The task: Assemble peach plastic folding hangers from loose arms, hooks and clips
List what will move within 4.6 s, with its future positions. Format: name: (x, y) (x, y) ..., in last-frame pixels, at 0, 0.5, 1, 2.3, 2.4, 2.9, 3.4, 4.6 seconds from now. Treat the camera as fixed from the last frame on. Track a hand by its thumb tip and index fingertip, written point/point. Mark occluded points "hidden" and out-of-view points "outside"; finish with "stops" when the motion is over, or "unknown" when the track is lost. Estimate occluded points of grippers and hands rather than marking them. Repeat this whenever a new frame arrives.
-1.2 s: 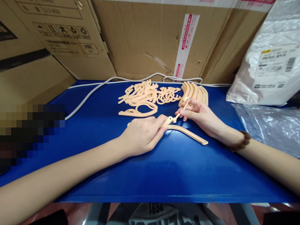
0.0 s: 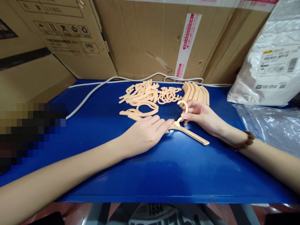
peach plastic hanger hook: (186, 110) (186, 111) (185, 113) (170, 103) (170, 103) (167, 102) (168, 106) (170, 111)
peach plastic hanger arm: (155, 129) (154, 128) (153, 130) (149, 133) (151, 134) (148, 134) (147, 135) (146, 138)
left hand: (168, 131)/(171, 121) (162, 127)/(168, 119) (163, 129)/(167, 122) (171, 126)/(167, 124) (170, 123)/(166, 126) (167, 119)/(167, 126) (167, 118)/(169, 124) (167, 124)/(171, 130)
right hand: (181, 116)/(185, 110) (179, 116)/(174, 101) (179, 118)/(171, 102) (177, 134)/(173, 125) (179, 129)/(176, 128) (181, 122)/(177, 125) (175, 129)/(176, 128) (175, 134)/(169, 131)

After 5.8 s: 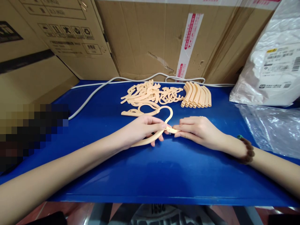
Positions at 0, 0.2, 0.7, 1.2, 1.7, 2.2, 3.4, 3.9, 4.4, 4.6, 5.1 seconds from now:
peach plastic hanger hook: (171, 111) (170, 110) (170, 109) (170, 109) (171, 109) (171, 109) (173, 109) (177, 109) (176, 117) stops
peach plastic hanger arm: (149, 140) (149, 140) (149, 140) (150, 140) (152, 138) (154, 138) (147, 133) (168, 140) (175, 133) (176, 133) (177, 134)
peach plastic hanger arm: (188, 133) (188, 133) (189, 134) (189, 134) (189, 135) (188, 135) (180, 112) (180, 106) (179, 111) (179, 112) (180, 115)
left hand: (169, 125)/(171, 133) (168, 125)/(170, 131) (168, 125)/(172, 130) (168, 126)/(173, 130) (168, 124)/(170, 131) (170, 126)/(171, 137) (173, 137)/(164, 134) (173, 143)/(176, 134) (170, 134)/(168, 130) (168, 132)/(169, 131) (168, 134)/(172, 131)
right hand: (176, 136)/(171, 132) (177, 136)/(171, 131) (177, 135)/(173, 130) (177, 135)/(173, 130) (176, 134)/(175, 133) (176, 133)/(177, 138) (179, 134)/(173, 121) (182, 122)/(182, 120) (188, 119)/(184, 120) (188, 119)/(184, 120) (185, 118)/(186, 119)

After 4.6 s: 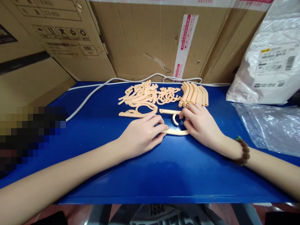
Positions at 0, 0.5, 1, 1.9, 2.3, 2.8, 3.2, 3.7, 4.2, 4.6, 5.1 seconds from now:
peach plastic hanger hook: (174, 117) (175, 119) (175, 119) (180, 112) (179, 117) (179, 114) (180, 111) (181, 111) (181, 112) stops
peach plastic hanger arm: (173, 133) (175, 133) (175, 133) (178, 136) (178, 134) (180, 134) stops
peach plastic hanger arm: (177, 112) (177, 115) (177, 115) (185, 107) (183, 112) (183, 109) (185, 108) stops
peach plastic hanger clip extension: hidden hidden hidden (149, 88) (154, 97) (150, 123) (150, 130) (151, 134) stops
left hand: (165, 132)/(167, 130) (166, 134)/(170, 131) (156, 106)/(153, 97) (148, 90)/(148, 92) (153, 102)/(155, 101) (159, 119)/(152, 125) (160, 128)/(159, 128) (161, 131)/(158, 134) (164, 132)/(157, 132) (165, 134)/(153, 133) (165, 135)/(151, 133)
right hand: (186, 119)/(182, 120) (182, 118)/(183, 119) (171, 144)/(170, 133) (173, 141)/(172, 136) (174, 138)/(172, 134) (173, 138)/(170, 131) (174, 135)/(170, 129) stops

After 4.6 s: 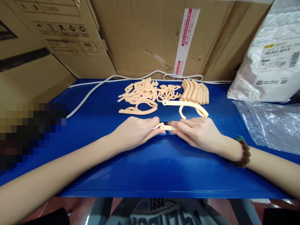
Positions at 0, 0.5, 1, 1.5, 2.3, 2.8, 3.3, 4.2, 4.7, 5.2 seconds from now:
peach plastic hanger hook: (181, 109) (180, 110) (178, 112) (179, 111) (187, 113) (182, 114) (182, 115) (179, 119) (177, 124) (178, 121)
peach plastic hanger arm: (182, 128) (181, 129) (180, 129) (180, 127) (186, 133) (186, 135) (186, 137) (184, 140) (184, 146) (183, 141)
peach plastic hanger arm: (186, 104) (184, 104) (183, 108) (183, 106) (190, 107) (185, 109) (185, 111) (182, 114) (180, 119) (181, 117)
peach plastic hanger clip extension: (150, 130) (149, 131) (149, 130) (149, 130) (156, 136) (155, 140) (155, 142) (151, 146) (150, 150) (151, 145)
left hand: (165, 131)/(152, 130) (164, 132)/(151, 130) (163, 131)/(152, 130) (164, 129)/(153, 129) (170, 139)/(159, 138) (170, 144)/(160, 140) (170, 142)/(160, 141) (170, 152)/(155, 147) (165, 158)/(154, 153) (165, 152)/(155, 148)
right hand: (174, 131)/(171, 125) (173, 132)/(170, 125) (173, 134)/(171, 127) (174, 131)/(170, 124) (170, 135)/(174, 136) (168, 141)/(176, 141) (167, 140)/(172, 142) (167, 145)/(171, 146) (167, 153)/(171, 155) (167, 149)/(173, 149)

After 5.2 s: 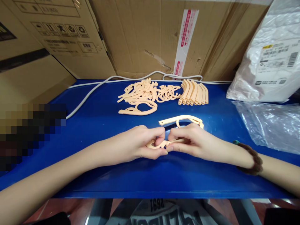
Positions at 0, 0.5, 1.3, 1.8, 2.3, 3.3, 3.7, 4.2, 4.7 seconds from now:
peach plastic hanger hook: (178, 122) (183, 115) (180, 120) (178, 119) (176, 119) (181, 110) (180, 110) (179, 111) (177, 112)
peach plastic hanger arm: (183, 141) (186, 135) (184, 142) (181, 142) (179, 140) (182, 126) (181, 127) (181, 129) (180, 129)
peach plastic hanger arm: (181, 117) (186, 111) (183, 115) (180, 114) (178, 114) (185, 105) (183, 105) (182, 106) (181, 108)
peach plastic hanger clip extension: (150, 146) (145, 124) (147, 132) (147, 131) (146, 129) (149, 128) (149, 128) (150, 132) (150, 133)
left hand: (165, 153)/(155, 149) (159, 123)/(148, 125) (161, 127)/(158, 121) (157, 123)/(156, 123) (157, 121)/(155, 120) (162, 125)/(156, 128) (161, 125)/(156, 130) (161, 135)/(152, 133) (161, 131)/(152, 133)
right hand: (167, 150)/(173, 150) (170, 142)/(178, 142) (169, 151)/(174, 147) (173, 149)/(160, 143) (170, 145)/(166, 138) (173, 130)/(172, 126) (173, 131)/(171, 126) (172, 133)/(170, 127) (172, 134)/(169, 129)

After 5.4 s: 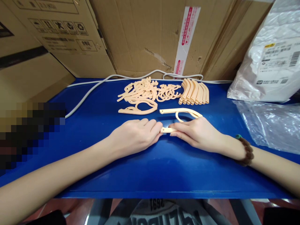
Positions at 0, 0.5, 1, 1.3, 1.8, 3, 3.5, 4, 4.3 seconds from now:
peach plastic hanger hook: (177, 114) (177, 114) (178, 112) (177, 111) (176, 106) (180, 101) (179, 102) (177, 102) (177, 103)
peach plastic hanger arm: (180, 130) (180, 130) (181, 128) (181, 129) (177, 123) (179, 131) (176, 129) (174, 130) (174, 130)
peach plastic hanger arm: (181, 110) (181, 109) (181, 107) (181, 106) (180, 101) (182, 96) (184, 97) (184, 99) (181, 98)
peach plastic hanger clip extension: (150, 134) (151, 134) (151, 133) (151, 133) (148, 125) (160, 115) (163, 115) (167, 121) (169, 125)
left hand: (161, 131)/(152, 133) (162, 134)/(154, 133) (166, 138)/(155, 133) (165, 136)/(154, 133) (160, 126)/(152, 126) (153, 128)/(163, 130) (149, 124)/(164, 125) (154, 125)/(160, 126) (160, 132)/(160, 128)
right hand: (172, 133)/(170, 131) (172, 134)/(169, 130) (173, 131)/(170, 128) (173, 132)/(170, 128) (177, 125)/(177, 122) (184, 106)/(182, 106) (183, 108)/(182, 106) (183, 110)/(180, 106) (182, 112)/(179, 107)

